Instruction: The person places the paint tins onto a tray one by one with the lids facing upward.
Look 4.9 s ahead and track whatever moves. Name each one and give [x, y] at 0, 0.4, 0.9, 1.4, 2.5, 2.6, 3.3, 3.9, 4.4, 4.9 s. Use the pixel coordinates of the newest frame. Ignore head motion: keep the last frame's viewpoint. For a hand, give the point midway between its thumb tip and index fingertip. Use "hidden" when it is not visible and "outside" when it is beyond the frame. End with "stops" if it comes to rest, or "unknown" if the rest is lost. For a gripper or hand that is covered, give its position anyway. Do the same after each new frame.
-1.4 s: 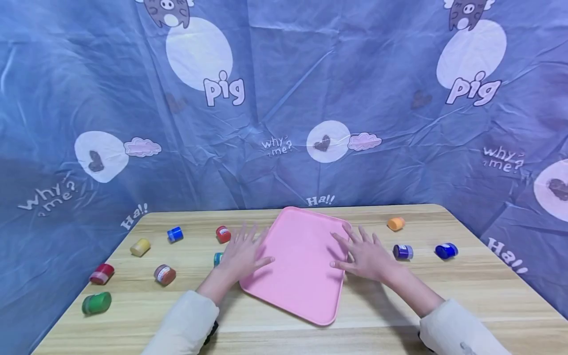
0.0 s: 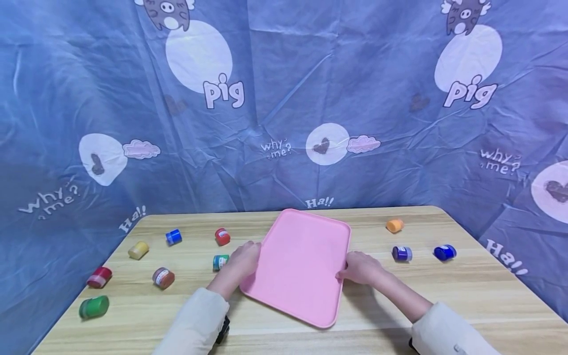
left hand: [261, 256] [263, 261] [266, 272] [266, 271] unknown
right hand: [350, 278] [353, 275] [359, 266] [357, 266] [360, 262] [360, 262] [359, 263] [385, 248] [411, 259] [407, 257]

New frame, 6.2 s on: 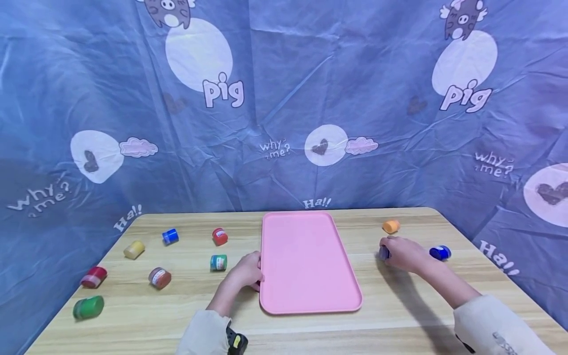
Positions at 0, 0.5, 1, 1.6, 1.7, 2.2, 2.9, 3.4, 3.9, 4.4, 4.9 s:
purple paint tin: [384, 252] [373, 249] [355, 241] [338, 228] [336, 226] [320, 221] [308, 218] [301, 223] [297, 226] stops
right hand: [393, 258] [382, 256] [361, 246] [345, 233] [342, 230] [325, 225] [312, 220] [306, 224] stops

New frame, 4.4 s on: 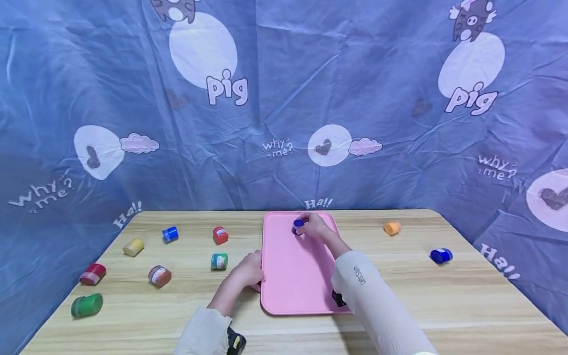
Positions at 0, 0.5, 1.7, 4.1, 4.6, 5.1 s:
right hand: [303, 229] [305, 225] [395, 215] unknown

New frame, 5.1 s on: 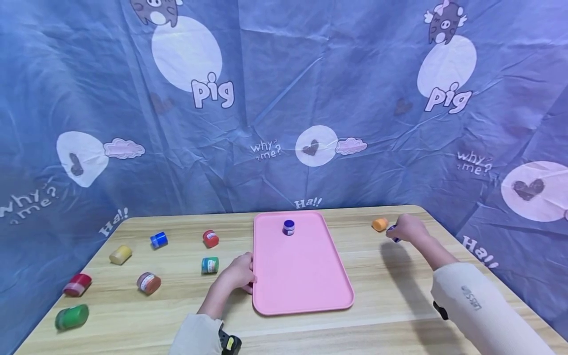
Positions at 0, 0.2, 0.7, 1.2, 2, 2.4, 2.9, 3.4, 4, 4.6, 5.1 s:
dark blue paint tin: hidden [384, 232] [357, 228] [335, 225] [312, 225] [299, 227] [286, 228] [282, 234] [281, 238] stops

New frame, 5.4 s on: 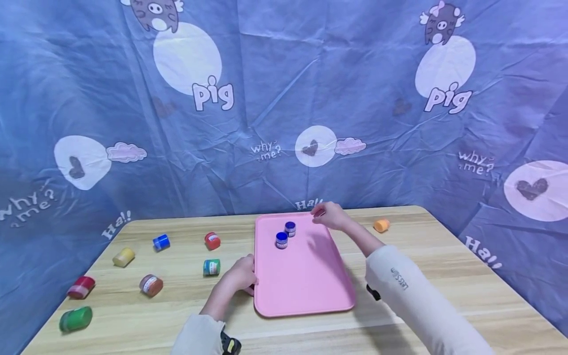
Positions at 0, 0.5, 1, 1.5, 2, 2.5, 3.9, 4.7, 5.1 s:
orange paint tin: [382, 226] [382, 226] [379, 225] [377, 225] [375, 225] [372, 224] [327, 216] [309, 224] [306, 227]
right hand: [318, 219] [359, 211] [383, 221] [385, 228] [383, 228] [381, 229] [332, 219] [313, 226] [310, 229]

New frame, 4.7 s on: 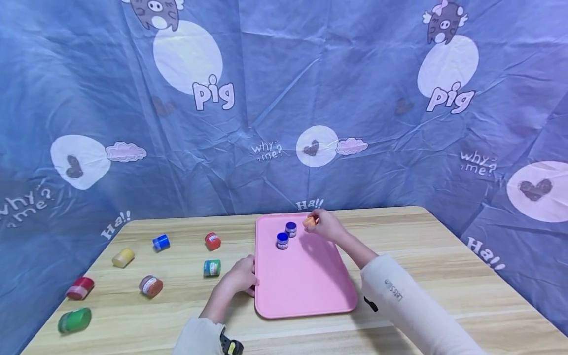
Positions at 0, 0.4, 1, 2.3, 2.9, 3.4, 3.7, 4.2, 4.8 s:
orange paint tin: [310, 224] [307, 227] [304, 235] stops
left hand: [263, 279] [263, 279] [263, 280] [263, 279] [263, 279] [264, 279] [261, 272] [229, 257] [214, 272]
right hand: [314, 226] [310, 230] [307, 239] [306, 240] [342, 244] [346, 258] stops

